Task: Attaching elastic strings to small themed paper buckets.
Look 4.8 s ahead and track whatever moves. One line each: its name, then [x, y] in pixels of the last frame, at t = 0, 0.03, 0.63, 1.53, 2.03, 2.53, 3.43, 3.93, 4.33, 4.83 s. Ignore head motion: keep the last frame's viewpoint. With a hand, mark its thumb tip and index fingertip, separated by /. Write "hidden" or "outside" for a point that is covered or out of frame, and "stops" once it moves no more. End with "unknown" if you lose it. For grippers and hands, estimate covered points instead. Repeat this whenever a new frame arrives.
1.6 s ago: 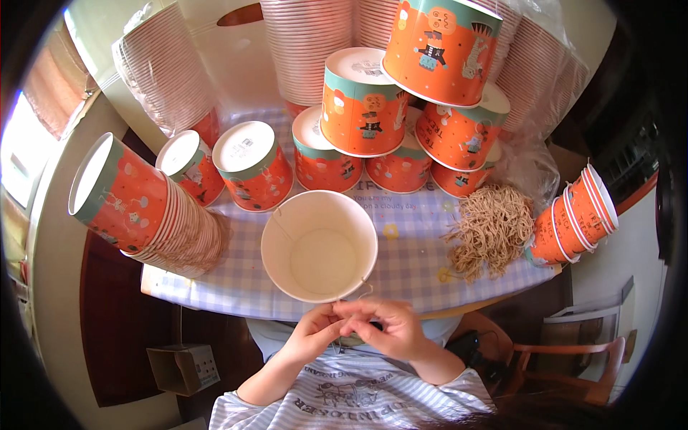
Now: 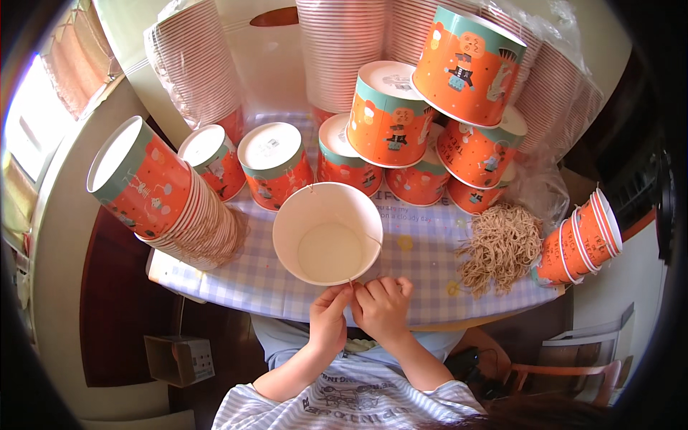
orange and teal paper bucket: [328, 233] [328, 233] [326, 233] [324, 228] [327, 224] [156, 42] [137, 160] [139, 172] [139, 177] [140, 180]
tan elastic string: [373, 249] [373, 250] [352, 237] [382, 242] [346, 217] hidden hidden hidden hidden hidden
left hand: [345, 290]/[350, 285] [345, 290]/[349, 285] [344, 284]/[347, 281] [271, 259]/[264, 248] [299, 189]/[293, 179] [110, 128]/[103, 128] [128, 218]/[118, 210] [144, 237]/[139, 231] [150, 243]/[146, 236] [151, 243]/[145, 236]
right hand: [355, 293]/[359, 293] [354, 293]/[359, 294] [355, 302]/[356, 304] [379, 283]/[386, 271] [354, 273]/[363, 244] [199, 299]/[138, 261] [215, 201]/[208, 179] [202, 190]/[200, 162] [206, 185]/[195, 160] [213, 193]/[198, 165]

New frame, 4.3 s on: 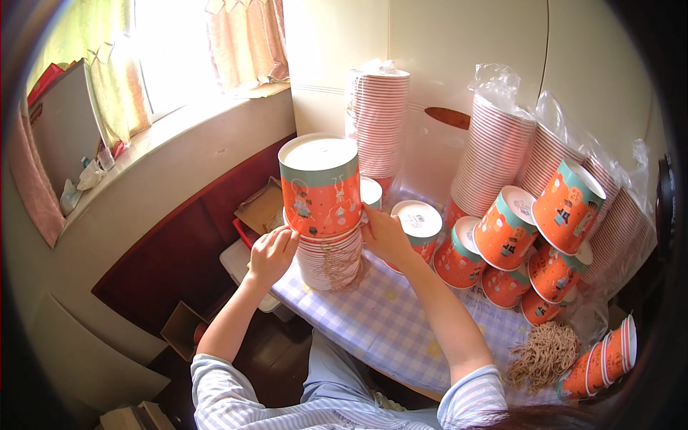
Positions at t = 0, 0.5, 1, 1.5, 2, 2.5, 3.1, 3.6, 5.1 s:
orange and teal paper bucket: [417, 228] [417, 228] [417, 228] [417, 228] [424, 273] [448, 325] [472, 314] [477, 312] [481, 312]
left hand: [294, 241]/[295, 233] [292, 241]/[293, 233] [317, 267]/[323, 255] [408, 247]/[411, 226] [393, 267]/[389, 260] [413, 287]/[415, 290] [426, 311]/[429, 302] [434, 316]/[428, 315] [479, 356]/[480, 324]
right hand: [366, 224]/[364, 201] [365, 233]/[365, 206] [369, 291]/[377, 262] [392, 360]/[397, 344] [397, 360]/[403, 348] [463, 352]/[473, 339] [478, 350]/[495, 337] [481, 355]/[491, 343] [418, 365]/[426, 359]

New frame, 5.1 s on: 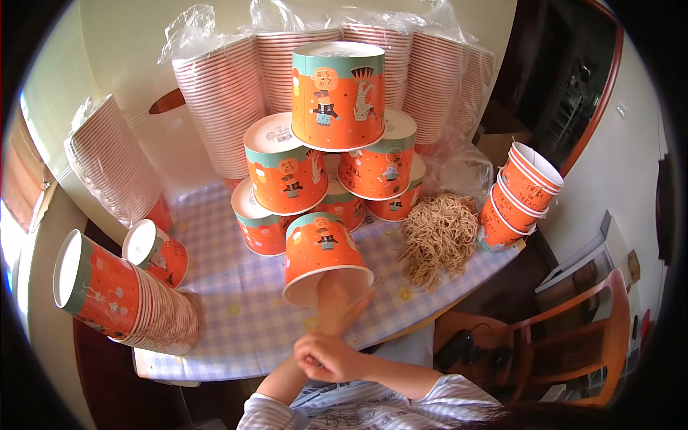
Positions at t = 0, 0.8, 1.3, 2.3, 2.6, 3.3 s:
orange and teal paper bucket: [326, 260] [278, 288] [282, 291] [285, 291] [284, 291] [261, 291]
tan elastic string: hidden [373, 244] [363, 271] [377, 211] [383, 276] hidden
tan elastic string: hidden hidden hidden [349, 234] [338, 257] [338, 257]
left hand: [367, 293]/[339, 266] [318, 324]/[310, 302] [318, 327]/[309, 305] [322, 326]/[311, 305] [323, 327]/[311, 306] [308, 329]/[290, 314]
right hand: [303, 365]/[301, 357] [374, 240]/[375, 233] [365, 266]/[365, 260] [383, 206]/[383, 209] [362, 301]/[361, 295] [319, 314]/[316, 306]

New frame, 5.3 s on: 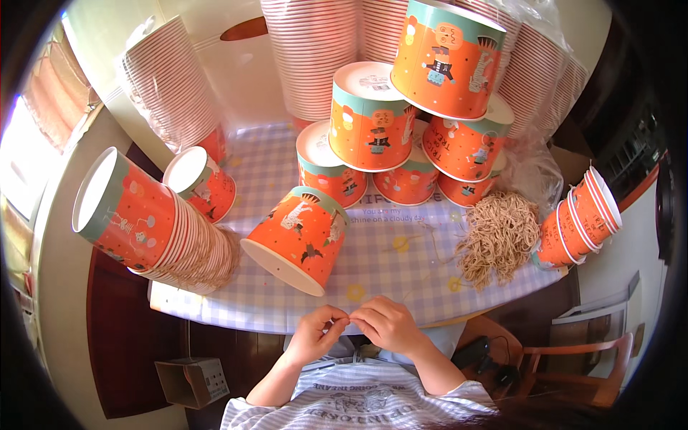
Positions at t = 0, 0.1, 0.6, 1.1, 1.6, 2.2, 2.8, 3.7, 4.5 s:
orange and teal paper bucket: [298, 240] [298, 240] [297, 240] [336, 268] [333, 254] [334, 258] [334, 259] [334, 266] [311, 313]
tan elastic string: [398, 295] [397, 294] [414, 287] [366, 320] [359, 313] [348, 306] [349, 309] [353, 311] [371, 309]
left hand: [345, 322]/[345, 320] [346, 324]/[344, 320] [320, 300]/[315, 294] [321, 304]/[320, 298] [328, 315]/[322, 297] [344, 320]/[336, 297] [347, 322]/[338, 296] [343, 313]/[345, 310] [351, 311]/[354, 305]
right hand: [355, 321]/[356, 317] [355, 321]/[356, 317] [358, 316]/[360, 313] [357, 320]/[361, 314] [356, 316]/[361, 310] [352, 305]/[356, 301] [354, 306]/[357, 304] [357, 310]/[360, 307] [366, 312]/[372, 305]

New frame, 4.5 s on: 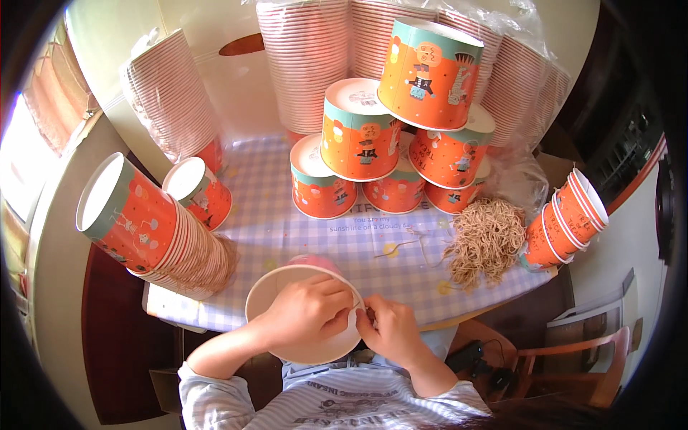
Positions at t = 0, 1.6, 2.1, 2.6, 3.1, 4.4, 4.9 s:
orange and teal paper bucket: [304, 312] [327, 276] stops
tan elastic string: [361, 309] [373, 251] [381, 248] [378, 254] stops
left hand: [341, 310]/[344, 304] [373, 261]/[376, 257] [374, 250]/[372, 255] [372, 240]/[370, 243] [372, 250]/[366, 245] [366, 254]/[369, 248] [366, 254]/[370, 247]
right hand: [356, 312]/[362, 306] [377, 252]/[377, 247] [389, 252]/[386, 243] [385, 258]/[387, 253] [375, 257]/[379, 250] stops

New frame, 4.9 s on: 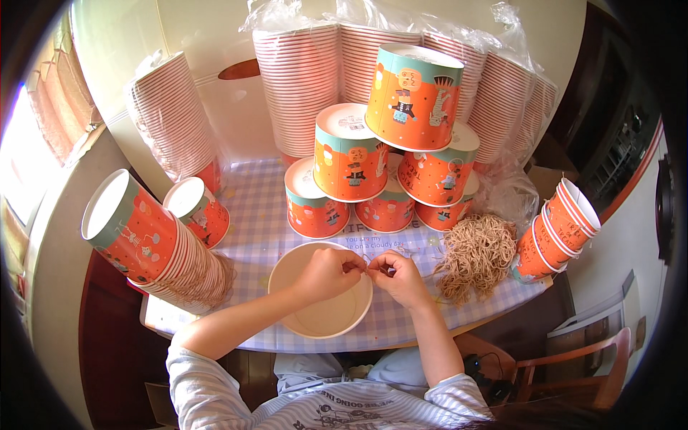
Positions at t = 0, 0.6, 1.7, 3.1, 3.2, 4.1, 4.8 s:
right hand: [368, 273]/[369, 271] [368, 274]/[368, 272] [371, 275]/[372, 273] [370, 278]/[370, 274] [370, 277]/[370, 273] [379, 269]/[377, 265] [379, 262]/[376, 260]

